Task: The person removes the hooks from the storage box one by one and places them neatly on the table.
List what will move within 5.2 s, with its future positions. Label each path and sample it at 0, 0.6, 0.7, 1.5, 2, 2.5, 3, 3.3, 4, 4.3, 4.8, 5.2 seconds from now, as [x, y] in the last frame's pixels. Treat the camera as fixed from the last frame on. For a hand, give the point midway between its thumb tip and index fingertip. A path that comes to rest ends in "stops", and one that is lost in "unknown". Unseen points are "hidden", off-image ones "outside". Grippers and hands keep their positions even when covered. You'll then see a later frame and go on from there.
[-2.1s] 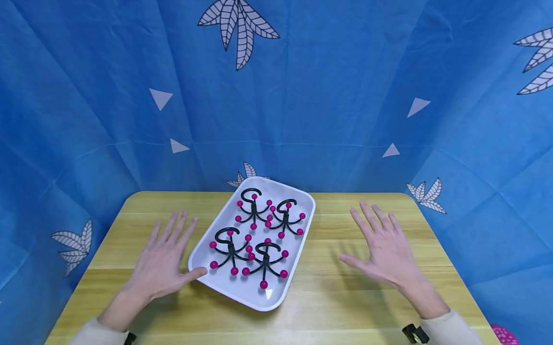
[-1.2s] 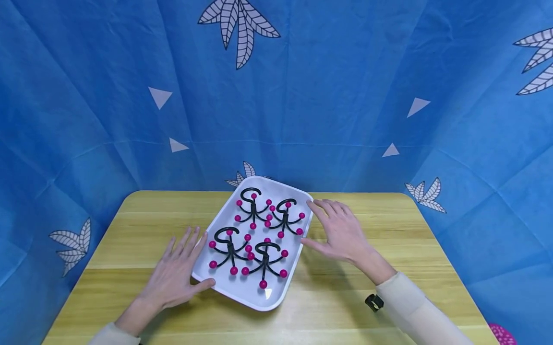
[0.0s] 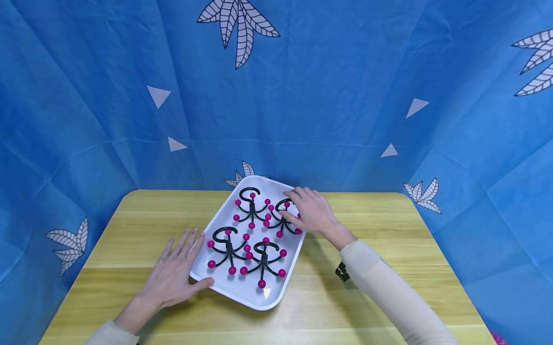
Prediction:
black hook with pink ball tips: [283, 218] [283, 218] [283, 218] [283, 218] [286, 213] [298, 202] [316, 198] [328, 199] [337, 208] [339, 213] stops
right hand: [284, 202] [284, 200] [284, 200] [284, 202] [290, 195] [303, 185] [324, 180] [336, 181] [346, 191] [347, 197] stops

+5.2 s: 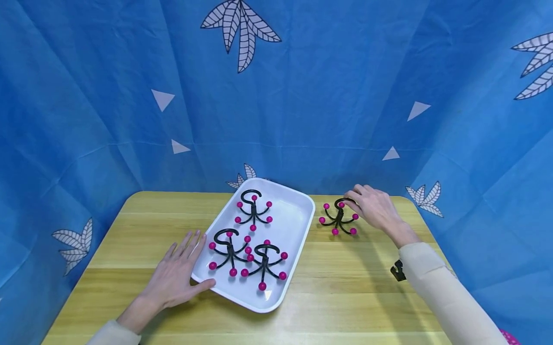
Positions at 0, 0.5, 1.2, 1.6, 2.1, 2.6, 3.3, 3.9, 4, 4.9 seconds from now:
right hand: [346, 201] [343, 199] [334, 198] [318, 202] [299, 215] [281, 235] [268, 246] stops

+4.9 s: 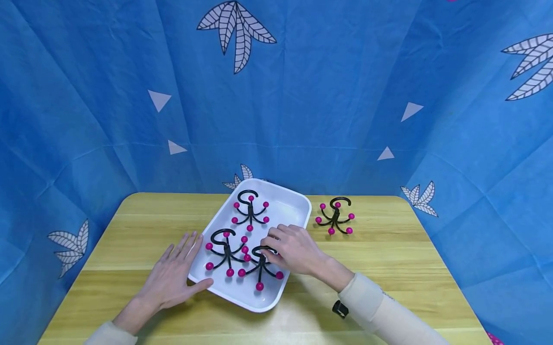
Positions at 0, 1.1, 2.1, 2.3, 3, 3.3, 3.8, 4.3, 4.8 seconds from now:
black hook with pink ball tips: [262, 264] [270, 245] [297, 230] [309, 232] [341, 238] [352, 237] [366, 237] [375, 235] [382, 229]
right hand: [264, 248] [275, 230] [307, 214] [318, 217] [354, 223] [366, 223] [380, 222] [387, 218] [393, 213]

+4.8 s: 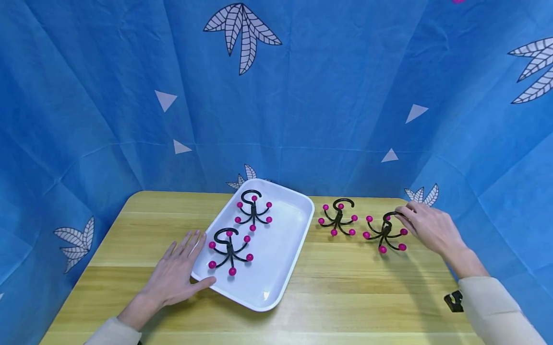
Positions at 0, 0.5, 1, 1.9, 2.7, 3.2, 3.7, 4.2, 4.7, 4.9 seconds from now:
black hook with pink ball tips: [385, 231] [384, 225] [380, 220] stops
right hand: [396, 215] [396, 210] [392, 204] [386, 201] [346, 196] [319, 196] [291, 195] [270, 194] [260, 193] [255, 193]

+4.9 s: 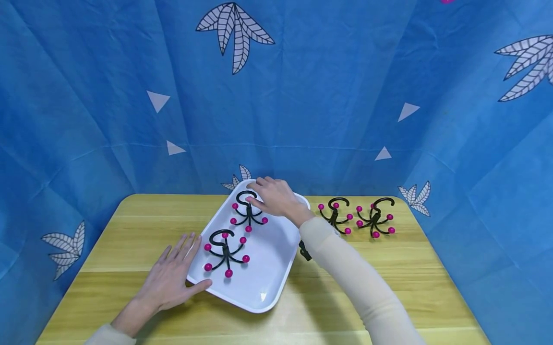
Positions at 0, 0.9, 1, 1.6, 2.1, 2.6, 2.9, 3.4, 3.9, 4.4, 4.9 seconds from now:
black hook with pink ball tips: [249, 213] [249, 213] [249, 213] [251, 214] [255, 213] [259, 212] [262, 213] [270, 214] [281, 214] [298, 218] [316, 223]
right hand: [250, 194] [248, 196] [249, 195] [250, 199] [254, 198] [259, 196] [263, 198] [272, 200] [285, 200] [304, 205] [323, 209]

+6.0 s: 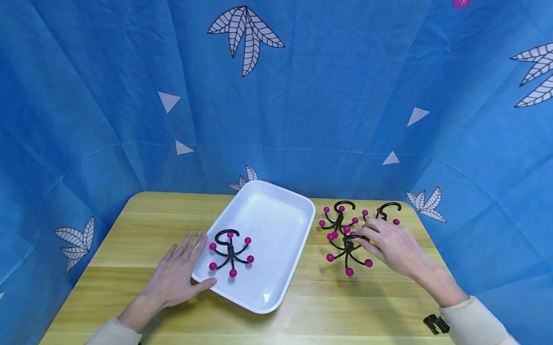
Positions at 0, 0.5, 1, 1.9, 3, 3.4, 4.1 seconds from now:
right hand: [357, 238] [355, 245] [359, 244] [351, 239] [284, 242] [267, 241] [245, 232]

